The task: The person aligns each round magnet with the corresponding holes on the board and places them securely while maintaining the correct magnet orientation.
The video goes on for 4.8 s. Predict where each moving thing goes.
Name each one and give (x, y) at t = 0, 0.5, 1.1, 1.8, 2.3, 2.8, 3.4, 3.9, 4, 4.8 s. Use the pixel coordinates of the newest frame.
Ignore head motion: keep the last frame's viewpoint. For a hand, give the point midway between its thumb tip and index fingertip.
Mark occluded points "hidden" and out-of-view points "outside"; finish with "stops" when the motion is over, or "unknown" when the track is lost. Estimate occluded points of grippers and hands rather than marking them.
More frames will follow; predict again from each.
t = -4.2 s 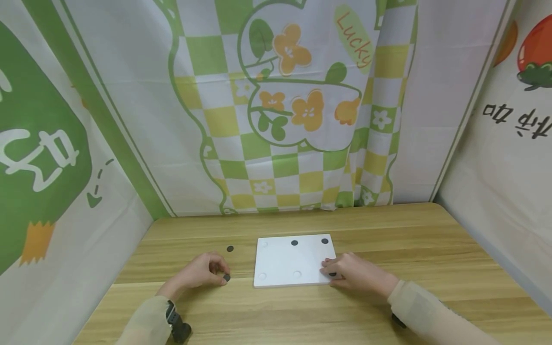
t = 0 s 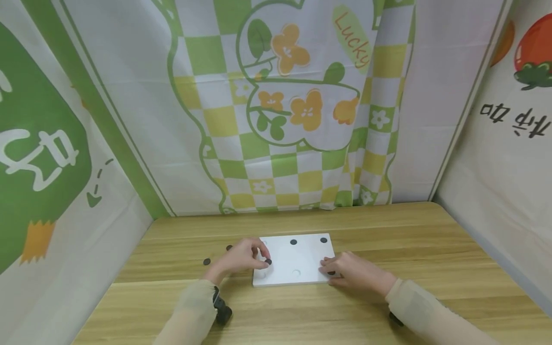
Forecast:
round black magnet: (268, 262) (276, 262) (285, 263) (294, 265) (296, 268) (297, 271) stops
left hand: (261, 260) (268, 261) (278, 261) (286, 263) (288, 266) (289, 269) (288, 269) (288, 270) (288, 270) (282, 268)

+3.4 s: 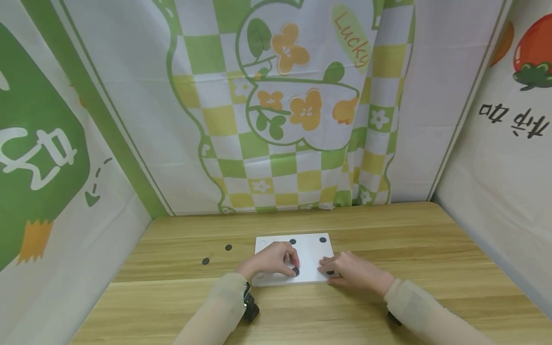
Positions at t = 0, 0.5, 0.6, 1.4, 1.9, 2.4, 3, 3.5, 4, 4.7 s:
left hand: (288, 269) (287, 269) (287, 269) (282, 267) (274, 263) (261, 260) (247, 260) (236, 260) (224, 259) (211, 256)

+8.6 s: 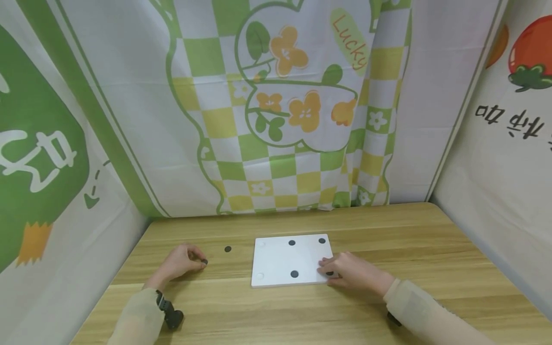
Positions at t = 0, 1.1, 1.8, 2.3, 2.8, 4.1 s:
round black magnet: (204, 262) (215, 257) (226, 258) (235, 258) (243, 259) (259, 266)
left hand: (200, 260) (210, 255) (221, 257) (229, 258) (237, 259) (253, 266)

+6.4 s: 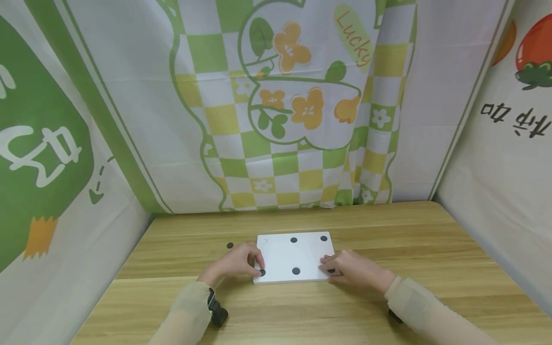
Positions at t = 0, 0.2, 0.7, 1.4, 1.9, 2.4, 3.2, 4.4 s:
left hand: (254, 270) (253, 268) (248, 259) (237, 249) (231, 247) (228, 245) stops

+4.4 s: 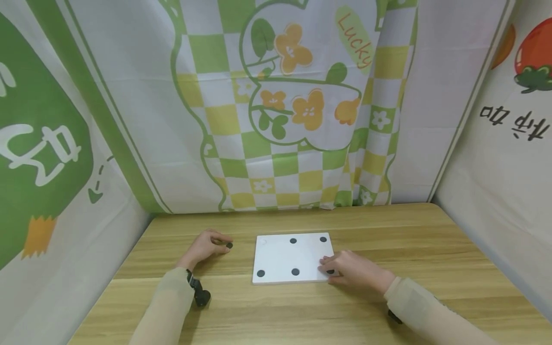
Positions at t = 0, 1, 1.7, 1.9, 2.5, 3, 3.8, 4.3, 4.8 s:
round black magnet: (229, 245) (230, 247) (230, 246) (232, 243) (238, 239) (245, 237) (253, 237) (258, 236) (262, 237)
left hand: (225, 242) (224, 245) (224, 243) (226, 242) (233, 238) (239, 236) (247, 236) (252, 236) (256, 237)

